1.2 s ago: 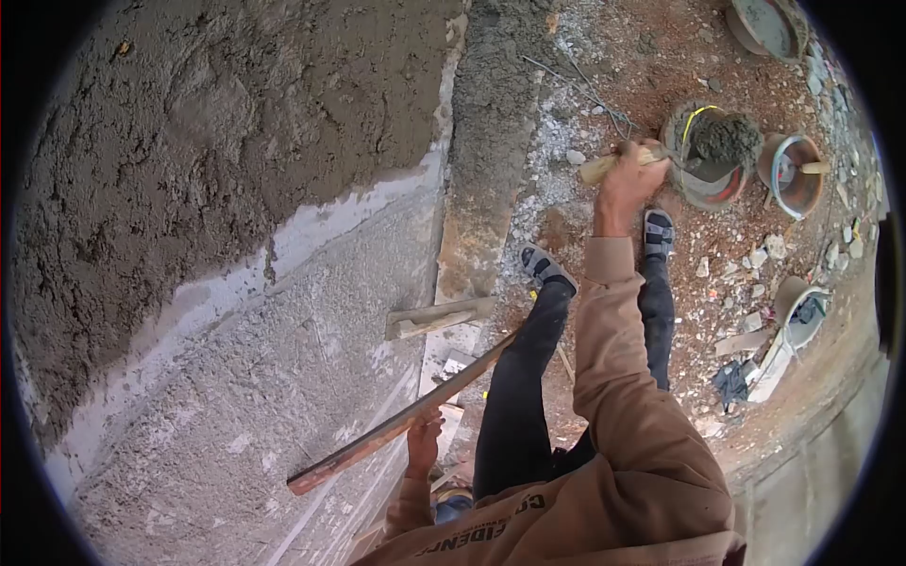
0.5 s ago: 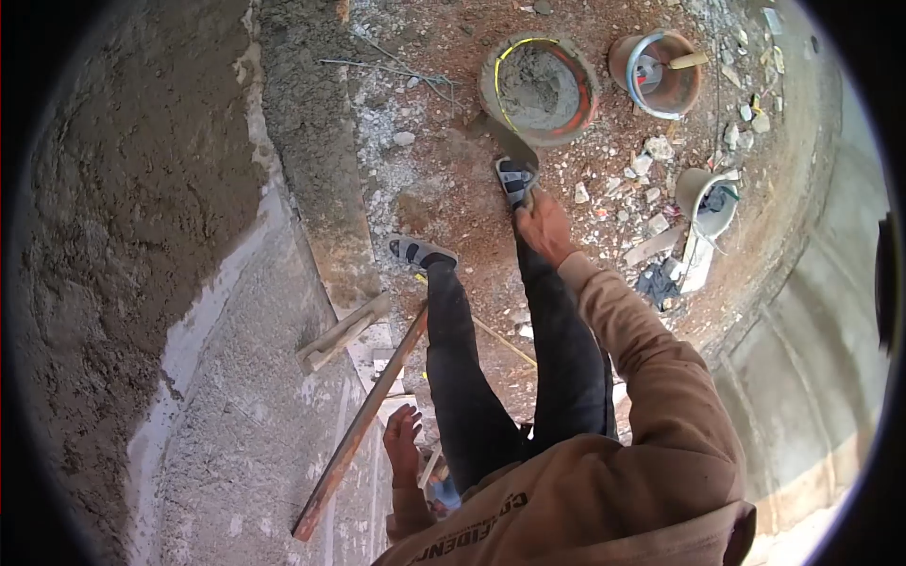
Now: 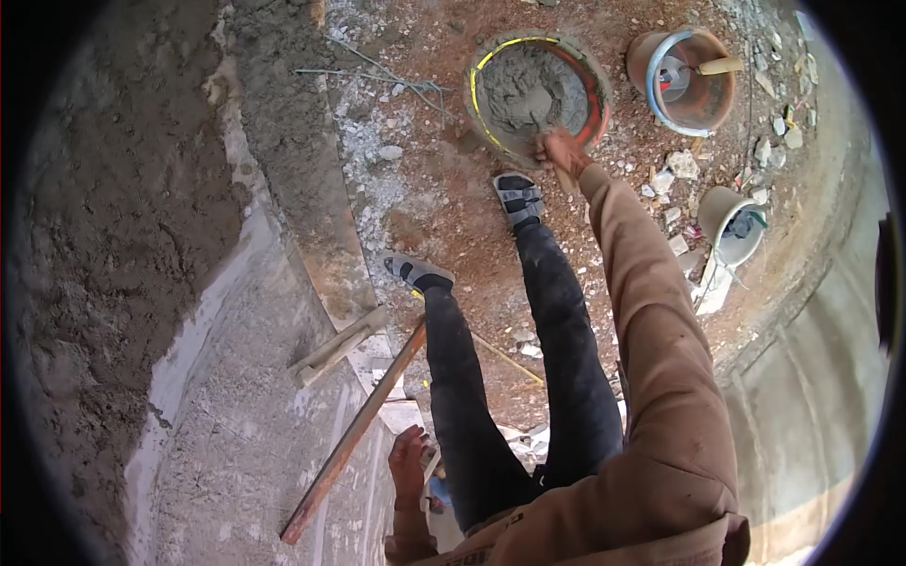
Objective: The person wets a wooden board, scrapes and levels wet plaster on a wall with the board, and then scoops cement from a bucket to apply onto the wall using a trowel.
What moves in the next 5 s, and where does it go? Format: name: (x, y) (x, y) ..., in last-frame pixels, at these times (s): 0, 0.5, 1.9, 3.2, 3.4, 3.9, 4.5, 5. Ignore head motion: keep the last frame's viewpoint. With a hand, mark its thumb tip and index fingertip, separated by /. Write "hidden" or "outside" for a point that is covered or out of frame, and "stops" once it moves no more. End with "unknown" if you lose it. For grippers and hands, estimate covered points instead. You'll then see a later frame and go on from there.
steel trowel with wooden handle: (546, 134) (582, 194) (545, 125) (234, 346) (474, 204) (538, 107) (602, 241) hidden
left hand: (417, 441)/(416, 428) (370, 472)/(370, 460) (421, 430)/(420, 418) (359, 466)/(352, 456) (378, 464)/(368, 450) (452, 425)/(445, 411) (445, 494)/(434, 486) (420, 495)/(416, 487)
right hand: (536, 142)/(538, 145) (552, 221)/(545, 222) (536, 133)/(535, 135) (256, 394)/(254, 374) (465, 254)/(476, 240) (530, 119)/(532, 127) (615, 266)/(633, 223) unknown

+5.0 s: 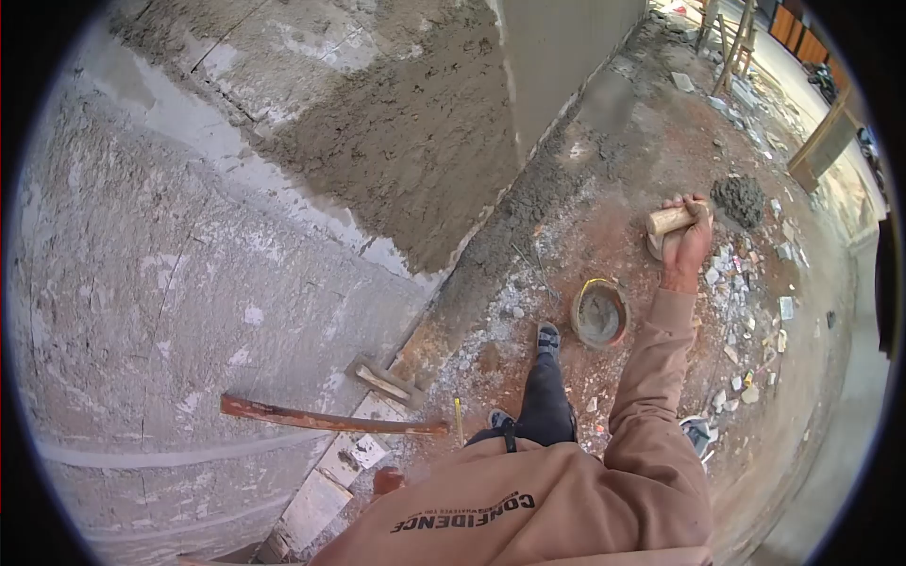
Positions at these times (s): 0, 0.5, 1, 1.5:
steel trowel with wooden handle: (704, 209) (607, 74) (455, 169) (613, 328)
left hand: (401, 471)/(398, 467) (411, 442)/(412, 439) (440, 400)/(439, 394) (465, 399)/(464, 399)
right hand: (689, 202)/(696, 198) (574, 63)/(587, 68) (467, 197)/(468, 190) (606, 333)/(609, 339)

